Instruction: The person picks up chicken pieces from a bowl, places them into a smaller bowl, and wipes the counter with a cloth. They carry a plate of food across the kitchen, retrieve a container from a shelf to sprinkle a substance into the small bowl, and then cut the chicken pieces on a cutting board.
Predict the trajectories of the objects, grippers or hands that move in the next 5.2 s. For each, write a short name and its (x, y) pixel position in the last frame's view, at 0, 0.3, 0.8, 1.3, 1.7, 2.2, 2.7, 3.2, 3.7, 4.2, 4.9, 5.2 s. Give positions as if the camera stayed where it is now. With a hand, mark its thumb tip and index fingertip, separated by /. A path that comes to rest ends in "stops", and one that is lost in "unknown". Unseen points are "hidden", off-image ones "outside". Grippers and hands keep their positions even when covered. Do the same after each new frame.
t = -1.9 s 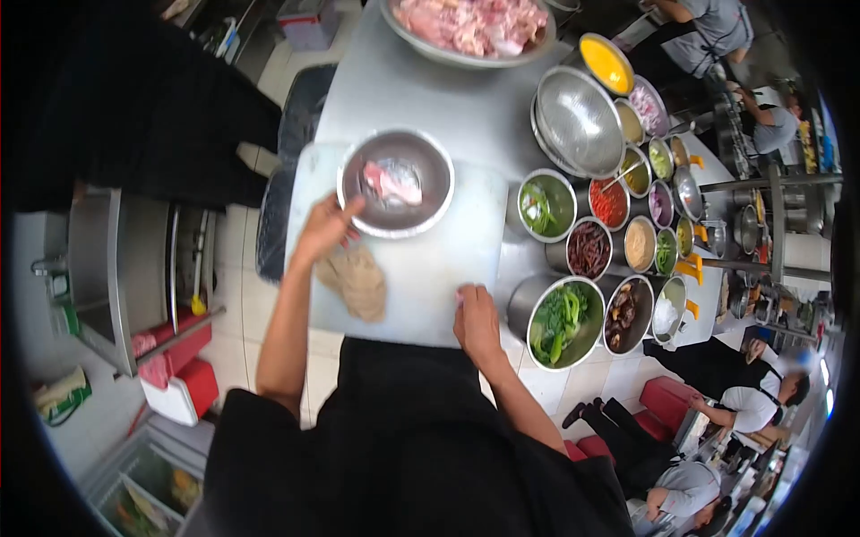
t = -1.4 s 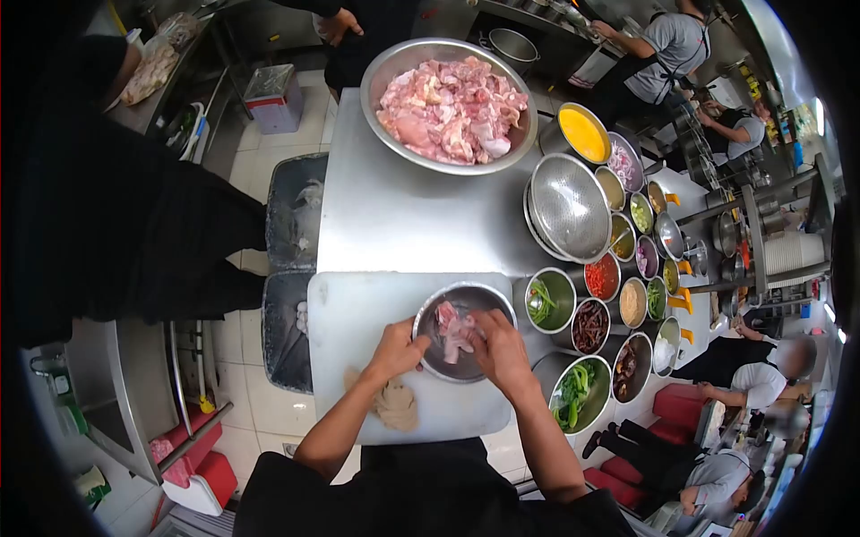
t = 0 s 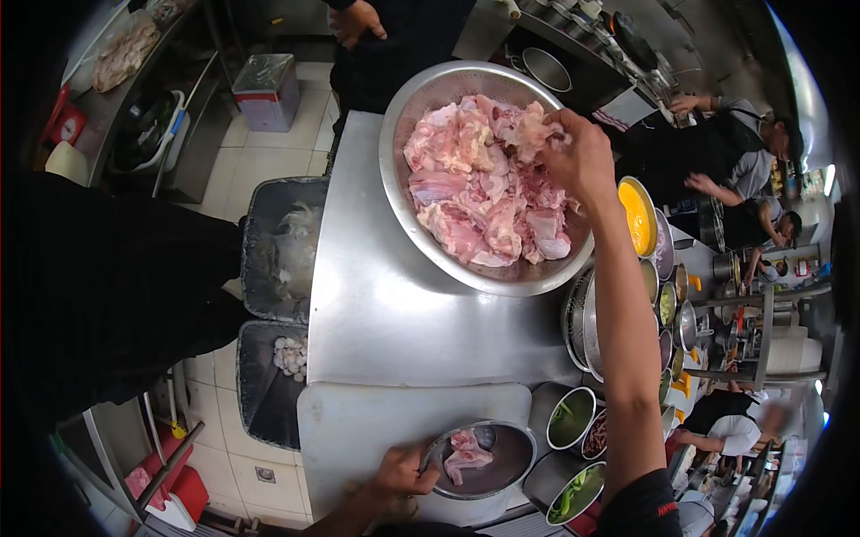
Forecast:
small steel bowl: (481, 459) (481, 459) (482, 458) (481, 458) (479, 458) (478, 456) (479, 457) (478, 458) (471, 456) (470, 453) (531, 502) (559, 525)
small pale pink chicken strip: (466, 459) (466, 459) (466, 459) (466, 459) (466, 459) (466, 459) (466, 459) (466, 459) (466, 459) (466, 459) (519, 507) outside
small bony chicken leg piece: (464, 440) (464, 440) (464, 440) (464, 440) (464, 440) (464, 440) (464, 440) (464, 440) (464, 440) (464, 440) (530, 519) outside
chicken piece with yellowish skin: (528, 132) (491, 175) stops
large pink chicken piece with skin flap: (441, 222) (441, 220) (479, 225) (542, 200) (581, 142) (594, 112) (495, 201) (534, 202) stops
left hand: (434, 458)/(441, 440) (434, 459)/(440, 438) (433, 459)/(437, 438) (436, 457)/(440, 436) (436, 456)/(439, 437) (435, 459)/(437, 442) (433, 459)/(434, 442) (437, 459)/(439, 440) (433, 459)/(433, 438) (435, 455)/(441, 441) (492, 534)/(490, 527) outside
right hand: (541, 138)/(545, 115) (465, 231)/(463, 206) (487, 226)/(486, 197) (551, 168)/(562, 160) (609, 115)/(593, 106) (629, 103)/(612, 84) (526, 231)/(527, 216) (583, 206)/(587, 195) (529, 332)/(541, 300) outside/(648, 536) (631, 524)/(631, 522) (594, 535)/(599, 528)

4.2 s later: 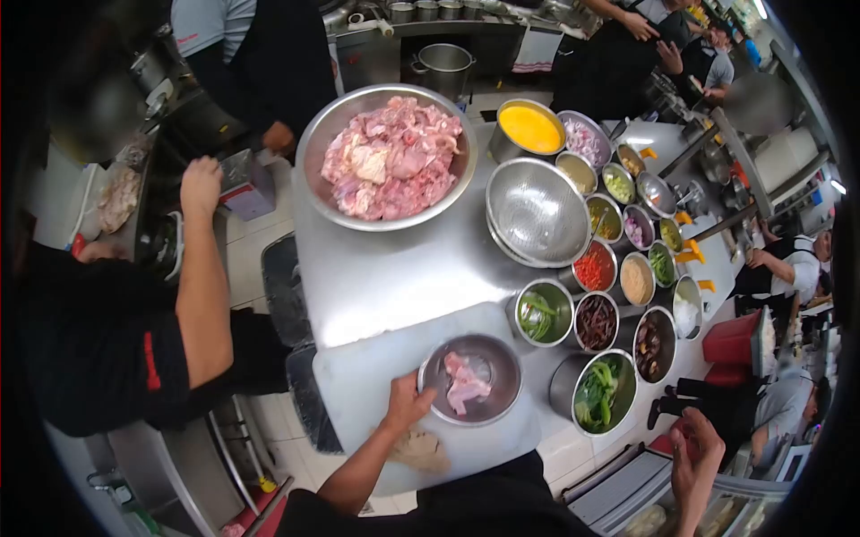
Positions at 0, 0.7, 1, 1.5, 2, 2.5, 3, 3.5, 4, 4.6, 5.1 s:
small steel bowl: (470, 380) (520, 399) (549, 411) (478, 409) (453, 376) (456, 373) (417, 360) (458, 382) (466, 372) stops
small pale pink chicken strip: (466, 391) (519, 411) (567, 436) (528, 370) (450, 379) (447, 365) (410, 336) (438, 380) (447, 374) stops
small bony chicken leg piece: (457, 367) (503, 404) (530, 421) (476, 417) (435, 382) (433, 368) (440, 345) (455, 387) (460, 379) (466, 370) (471, 370)
left hand: (430, 383)/(433, 371) (487, 439)/(487, 434) (522, 454)/(518, 443) (453, 446)/(456, 435) (423, 401)/(425, 396) (420, 392)/(423, 386) (393, 384)/(398, 379) (424, 403)/(427, 392) (429, 385)/(434, 375) (428, 380)/(428, 367) (433, 388)/(426, 371)
right hand: (674, 431)/(688, 410) (656, 400)/(654, 397) (601, 418)/(604, 409) (551, 377)/(547, 363) (489, 380)/(488, 368) (441, 366)/(441, 351) (454, 324)/(415, 308) (463, 375)/(453, 353) (450, 379)/(448, 352) (467, 386)/(472, 366) (460, 169)/(462, 163)

